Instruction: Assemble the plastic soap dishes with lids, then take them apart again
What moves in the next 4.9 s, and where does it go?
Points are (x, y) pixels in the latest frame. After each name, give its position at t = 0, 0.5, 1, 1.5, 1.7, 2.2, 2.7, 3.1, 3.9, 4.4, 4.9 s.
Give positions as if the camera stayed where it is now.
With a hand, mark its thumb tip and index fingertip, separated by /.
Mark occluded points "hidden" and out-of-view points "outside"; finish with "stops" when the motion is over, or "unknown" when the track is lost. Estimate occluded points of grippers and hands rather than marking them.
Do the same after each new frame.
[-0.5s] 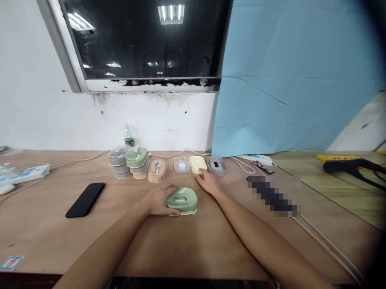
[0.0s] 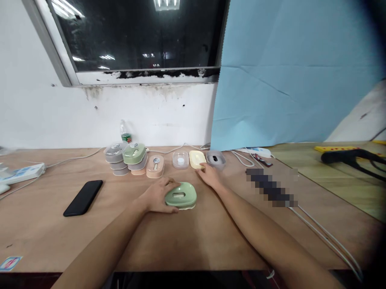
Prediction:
green slotted soap dish body: (181, 194) (179, 190) (178, 187) (178, 187) (176, 187) (176, 187) (177, 187) (177, 187) (174, 179) (155, 165) (155, 161)
clear plastic lid: (180, 159) (180, 159) (180, 159) (182, 162) (181, 165) (176, 182) (177, 182) (177, 182) (174, 175) (155, 161) (154, 157)
left hand: (177, 213)/(182, 185) (176, 207)/(179, 181) (175, 202)/(175, 179) (176, 203)/(174, 176) (172, 186)/(165, 164) (166, 178)/(166, 178) (167, 178)/(166, 184) (167, 178)/(165, 184) (171, 195)/(169, 171) (161, 176)/(150, 161) (159, 170)/(152, 159)
right hand: (198, 169)/(200, 164) (198, 170)/(200, 167) (191, 168)/(191, 164) (189, 168)/(192, 165) (191, 171)/(193, 168) (185, 181)/(197, 185) (185, 179)/(194, 186) (185, 178)/(191, 183) (187, 168)/(193, 180) (183, 175)/(191, 181) (183, 176)/(193, 182)

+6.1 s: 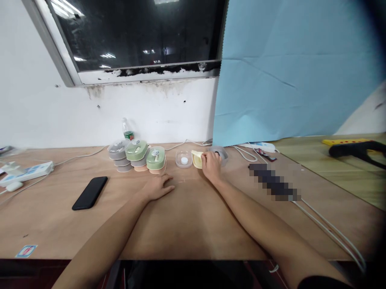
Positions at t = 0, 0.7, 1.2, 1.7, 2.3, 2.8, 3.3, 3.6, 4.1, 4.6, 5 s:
cream soap dish tray: (198, 157) (177, 179) (180, 188) (180, 187) (180, 188) (181, 193) (181, 193) (181, 193) hidden hidden hidden
grey slotted soap dish body: (220, 153) (220, 153) (214, 153) (213, 152) (203, 148) (179, 171) (180, 184) stops
left hand: (173, 187)/(173, 179) (170, 177)/(172, 172) (169, 185)/(175, 178) (172, 186)/(176, 179) (172, 183)/(173, 171) (165, 176)/(165, 167) (170, 179)/(170, 180) (170, 183)/(174, 178) stops
right hand: (203, 156)/(202, 157) (202, 157)/(201, 160) (214, 155)/(214, 154) (212, 157)/(212, 158) (207, 157)/(207, 156) (189, 177)/(189, 164) (186, 172)/(188, 178) (185, 177)/(187, 180) (186, 170)/(185, 166) (187, 172)/(188, 172) (186, 172)/(188, 172)

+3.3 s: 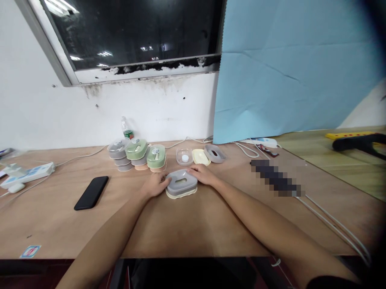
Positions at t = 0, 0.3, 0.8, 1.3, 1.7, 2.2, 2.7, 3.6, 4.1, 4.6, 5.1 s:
left hand: (171, 178)/(171, 179) (171, 182)/(175, 177) (170, 181)/(175, 177) (170, 180)/(174, 176) (170, 181)/(174, 177) (170, 180)/(174, 176) (169, 180)/(174, 177) (169, 176)/(169, 179) (168, 175)/(167, 180) (180, 193)/(177, 171) (179, 191)/(175, 171)
right hand: (187, 170)/(189, 176) (186, 176)/(189, 178) (187, 168)/(185, 164) (188, 171)/(189, 170) (187, 170)/(189, 170) (188, 170)/(190, 167) (191, 165)/(194, 162) (192, 163)/(195, 160) (189, 169)/(187, 169) (193, 162)/(196, 161) (197, 157)/(196, 164)

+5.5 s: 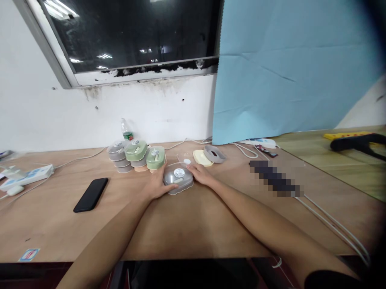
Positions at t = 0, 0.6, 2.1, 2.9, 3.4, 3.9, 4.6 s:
grey slotted soap dish body: (179, 180) (178, 181) (154, 154) stops
clear plastic lid: (179, 173) (179, 175) (153, 148) stops
left hand: (176, 185)/(167, 162) (177, 189)/(171, 169) (159, 163)/(147, 151) (168, 176)/(167, 170) (167, 174)/(162, 159) (169, 175)/(164, 160) (174, 184)/(174, 175)
right hand: (187, 164)/(193, 175) (186, 168)/(193, 177) (188, 166)/(190, 171) (187, 168)/(188, 171) (187, 169)/(189, 172) (187, 168)/(189, 172) (216, 155)/(216, 154)

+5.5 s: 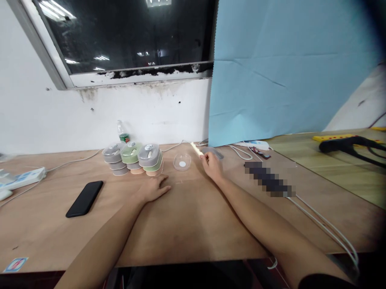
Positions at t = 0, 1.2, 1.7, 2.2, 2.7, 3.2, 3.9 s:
cream soap dish tray: (197, 150) (179, 188) (179, 188) (180, 195) (180, 195) hidden hidden
grey slotted soap dish body: (215, 153) (209, 153) (192, 148) (176, 175) (177, 187) stops
left hand: (169, 187)/(169, 177) (168, 187)/(172, 181) (168, 182)/(164, 166) (166, 184)/(160, 164) (168, 180)/(163, 187) (168, 180)/(166, 188) (165, 177)/(163, 167)
right hand: (202, 156)/(203, 158) (207, 157)/(207, 153) (196, 162)/(198, 156) (186, 171)/(182, 162) (182, 177)/(181, 179) (182, 174)/(181, 168) (187, 172)/(192, 170)

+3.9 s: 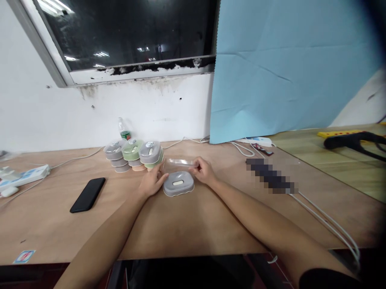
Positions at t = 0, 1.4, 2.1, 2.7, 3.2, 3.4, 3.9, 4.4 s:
grey slotted soap dish body: (179, 183) (178, 181) (173, 168) (175, 162) (172, 164) stops
clear plastic lid: (180, 163) (178, 175) (173, 164) (175, 158) stops
left hand: (167, 174)/(164, 163) (170, 179)/(169, 174) (171, 179)/(167, 165) (173, 178)/(167, 163) (175, 185)/(177, 176) (173, 184)/(174, 179) stops
right hand: (188, 168)/(193, 166) (185, 172)/(188, 173) (188, 165)/(187, 166) (182, 170)/(183, 162) (181, 172)/(180, 163) (182, 173)/(182, 168) stops

